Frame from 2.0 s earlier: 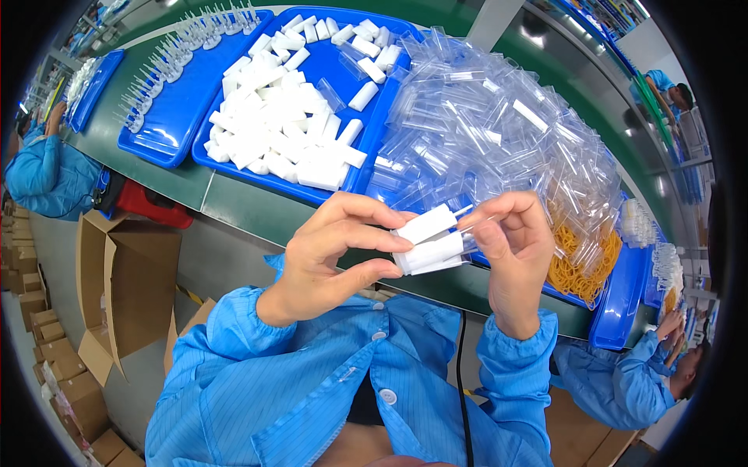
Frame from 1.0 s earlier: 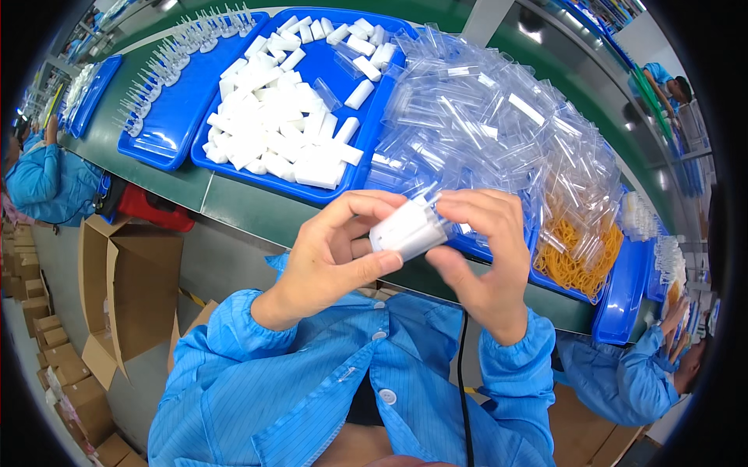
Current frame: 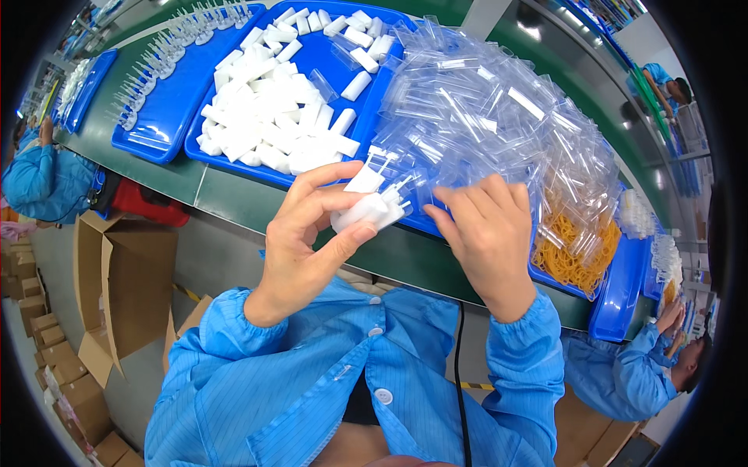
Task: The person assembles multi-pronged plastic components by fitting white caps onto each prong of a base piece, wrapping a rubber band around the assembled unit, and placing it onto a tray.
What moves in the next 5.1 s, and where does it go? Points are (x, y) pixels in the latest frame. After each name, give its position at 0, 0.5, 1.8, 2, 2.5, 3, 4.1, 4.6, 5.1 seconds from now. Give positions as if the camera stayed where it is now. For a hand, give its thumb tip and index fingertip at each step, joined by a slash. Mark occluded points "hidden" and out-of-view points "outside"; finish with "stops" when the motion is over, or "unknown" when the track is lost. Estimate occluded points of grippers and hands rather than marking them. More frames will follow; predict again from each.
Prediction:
pronged base with white caps: (370, 202) (366, 201) (397, 228) (397, 227) (395, 224) (411, 218) (428, 225) (410, 222) (389, 223)
clear plastic sleeve: hidden hidden (446, 219) (444, 226) (438, 225) (460, 202) hidden hidden hidden
left hand: (370, 227)/(371, 198) (366, 225)/(367, 198) (388, 234)/(398, 215) (389, 236)/(397, 219) (395, 245)/(397, 223) (381, 241)/(383, 199) (411, 257)/(419, 208) (396, 258)/(400, 219) (392, 251)/(390, 218)
right hand: (437, 214)/(447, 201) (427, 201)/(436, 187) (435, 221)/(458, 191) (429, 231)/(456, 202) (426, 225)/(451, 197) (455, 204)/(473, 170) (453, 234)/(473, 189) (434, 231)/(440, 218) (428, 242)/(431, 224)

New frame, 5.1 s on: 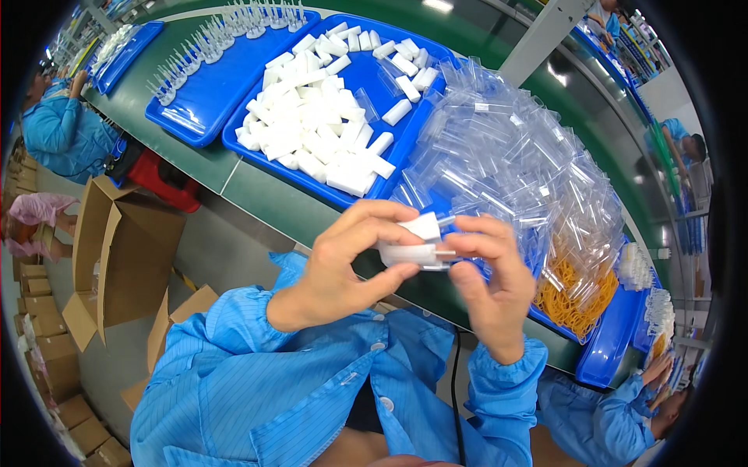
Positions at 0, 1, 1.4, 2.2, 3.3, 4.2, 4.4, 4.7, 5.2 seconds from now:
pronged base with white caps: (411, 243) (382, 200) (385, 198) (383, 217) (390, 233) (401, 239) (401, 235) (409, 230) (444, 239)
clear plastic sleeve: hidden hidden hidden hidden (475, 218) (450, 252) (440, 241) hidden hidden
left hand: (409, 269)/(413, 238) (385, 217)/(379, 191) (387, 215)/(384, 191) (380, 236)/(375, 217) (384, 249)/(390, 226) (407, 251)/(406, 235) (403, 249)/(407, 233) (406, 242)/(413, 219) (412, 245)/(436, 218)
right hand: (445, 265)/(450, 249) (424, 229)/(430, 209) (427, 222)/(433, 202) (494, 205)/(492, 188) (496, 200)/(491, 184) (436, 241)/(454, 231) (443, 227)/(454, 217) (434, 225)/(445, 216) (499, 206)/(495, 183)

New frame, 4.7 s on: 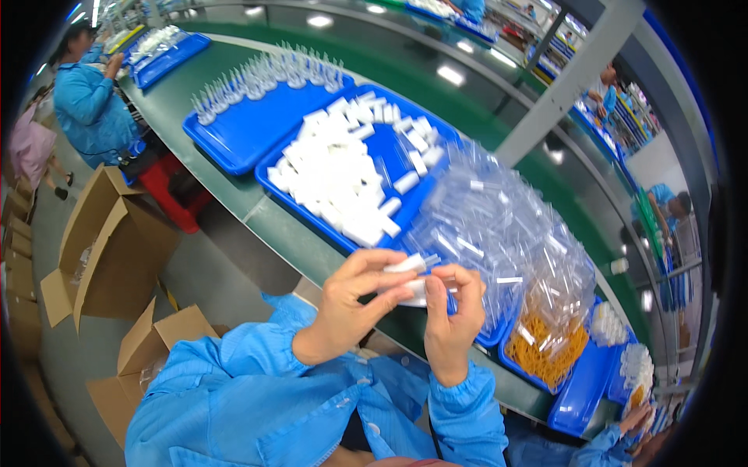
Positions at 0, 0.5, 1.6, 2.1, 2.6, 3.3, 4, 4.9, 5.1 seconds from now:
pronged base with white caps: (408, 281) (437, 290) (425, 274) (418, 290) (371, 259) (387, 266) (401, 277) (418, 294) (418, 288)
clear plastic sleeve: hidden hidden hidden hidden hidden (463, 258) (434, 293) (435, 302) (429, 297)
left hand: (404, 291)/(412, 273) (410, 292)/(432, 273) (404, 299)/(408, 263) (402, 312)/(416, 280) (360, 263)/(365, 241) (379, 283)/(385, 262) (399, 289)/(404, 280) (390, 312)/(401, 287) (391, 310)/(399, 280)
right hand: (428, 279)/(438, 273) (482, 269)/(481, 251) (440, 294)/(455, 274) (428, 312)/(448, 284) (453, 289)/(457, 276) (444, 265)/(462, 239) (421, 293)/(451, 275) (434, 301)/(451, 274) (423, 303)/(447, 272)

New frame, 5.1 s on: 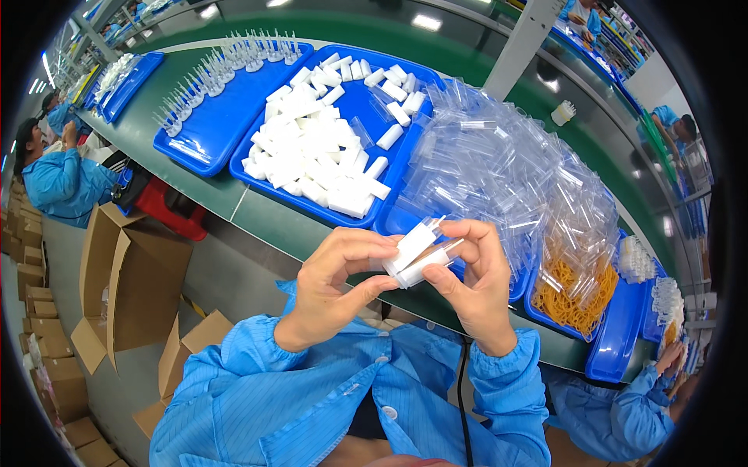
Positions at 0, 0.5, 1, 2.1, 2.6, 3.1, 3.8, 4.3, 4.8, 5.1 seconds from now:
pronged base with white caps: (417, 255) (419, 244) (413, 263) (437, 293) (433, 286) (441, 298) (450, 310) (428, 287) (424, 279) (425, 281)
left hand: (393, 283)/(393, 250) (399, 274)/(396, 246) (406, 262)/(421, 244) (460, 334)/(462, 300) (459, 317)/(450, 302) (462, 326)/(452, 309) (463, 324)/(466, 304) (451, 314)/(449, 299) (446, 307)/(452, 287) (446, 309)/(449, 290)
right hand: (426, 270)/(448, 230) (412, 284)/(445, 212) (412, 295)/(426, 231) (547, 304)/(554, 304) (556, 292)/(566, 281) (543, 288)/(556, 274) (531, 269)/(551, 254) (576, 272)/(603, 257) (553, 275)/(594, 232) (561, 267)/(586, 233)

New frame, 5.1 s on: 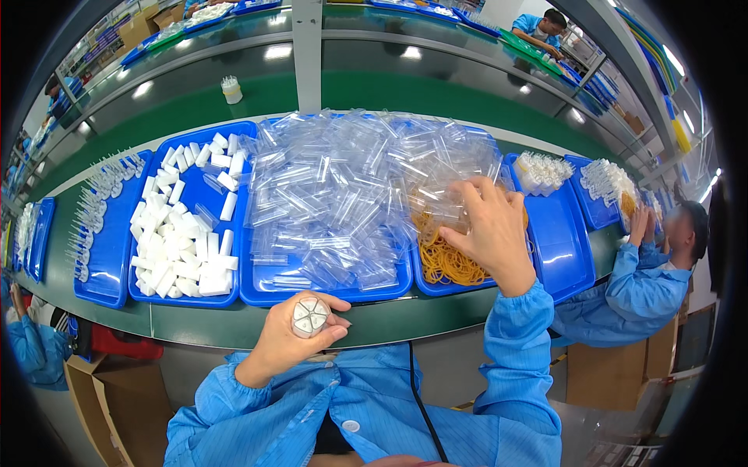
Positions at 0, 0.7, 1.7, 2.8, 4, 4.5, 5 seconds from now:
pronged base with white caps: (310, 316) (315, 321) (312, 324) (317, 325) (363, 303) (350, 296) (335, 279)
left hand: (343, 331)/(337, 313) (347, 336)/(346, 311) (344, 338)/(344, 308) (361, 330)/(353, 311) (387, 322)/(374, 307) (379, 312)/(371, 303) (361, 290)/(341, 271)
right hand: (450, 230)/(456, 185) (450, 222)/(447, 184) (318, 221)/(283, 193) (345, 348)/(321, 298) (480, 233)/(480, 218) (486, 200)/(495, 194) (395, 292)/(378, 280)

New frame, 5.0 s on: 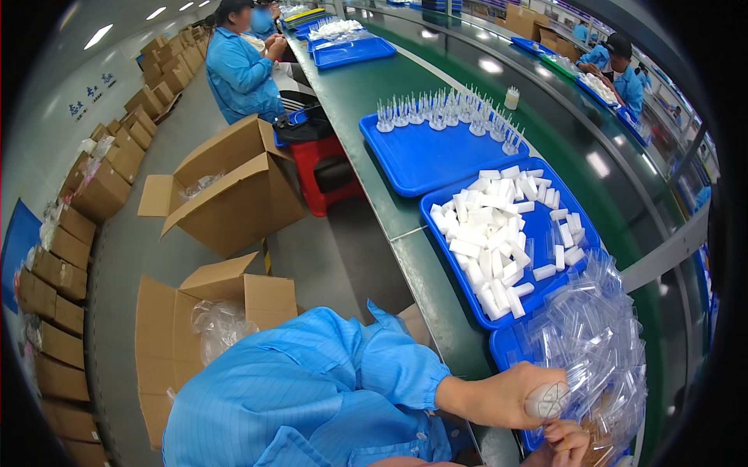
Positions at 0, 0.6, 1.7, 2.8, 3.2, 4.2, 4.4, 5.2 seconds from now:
pronged base with white caps: (546, 400) (543, 378) (537, 399) (508, 424) (511, 417) (522, 419) (522, 417) (532, 403)
yellow rubber band: hidden hidden (523, 397) (512, 421) (515, 415) (526, 423) (526, 421) (534, 390)
left hand: (545, 422)/(554, 401) (538, 417)/(535, 400) (528, 436)/(564, 388) (476, 431)/(536, 398) (480, 433)/(539, 395) (487, 417)/(523, 396) (490, 415)/(526, 398) (511, 414)/(537, 377)
right hand: (569, 449)/(572, 435) (519, 456)/(543, 437) (507, 438)/(552, 421) (485, 436)/(539, 412) (483, 435)/(544, 405) (514, 441)/(550, 415) (512, 440)/(549, 415) (507, 418)/(548, 396)

